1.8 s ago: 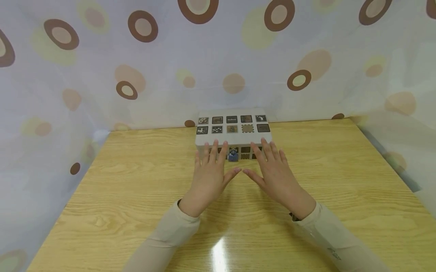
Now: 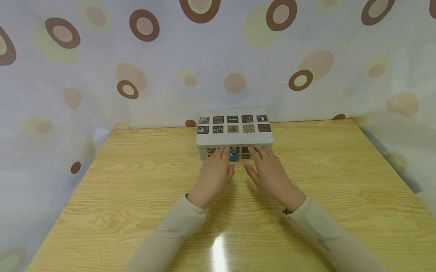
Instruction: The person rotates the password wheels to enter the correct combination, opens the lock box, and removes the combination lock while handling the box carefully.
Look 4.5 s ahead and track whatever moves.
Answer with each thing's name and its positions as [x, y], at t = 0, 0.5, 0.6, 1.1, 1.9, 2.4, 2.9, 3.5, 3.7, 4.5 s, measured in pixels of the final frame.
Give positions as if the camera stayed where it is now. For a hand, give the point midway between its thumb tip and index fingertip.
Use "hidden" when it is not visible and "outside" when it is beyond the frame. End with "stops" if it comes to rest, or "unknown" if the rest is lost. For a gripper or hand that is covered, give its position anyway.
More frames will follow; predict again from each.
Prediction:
right hand: [251, 156] [250, 156] [250, 156] [250, 156] [248, 155] [247, 156] [244, 157] stops

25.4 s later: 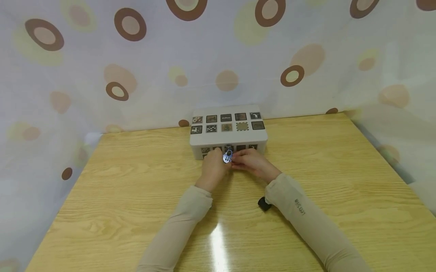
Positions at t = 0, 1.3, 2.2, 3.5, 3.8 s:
blue combination padlock: [228, 157] [227, 156] [228, 156] [216, 167] [214, 168]
left hand: [230, 160] [231, 159] [231, 158] [220, 169] [215, 166]
right hand: [236, 158] [235, 158] [235, 160] [225, 168] [223, 166]

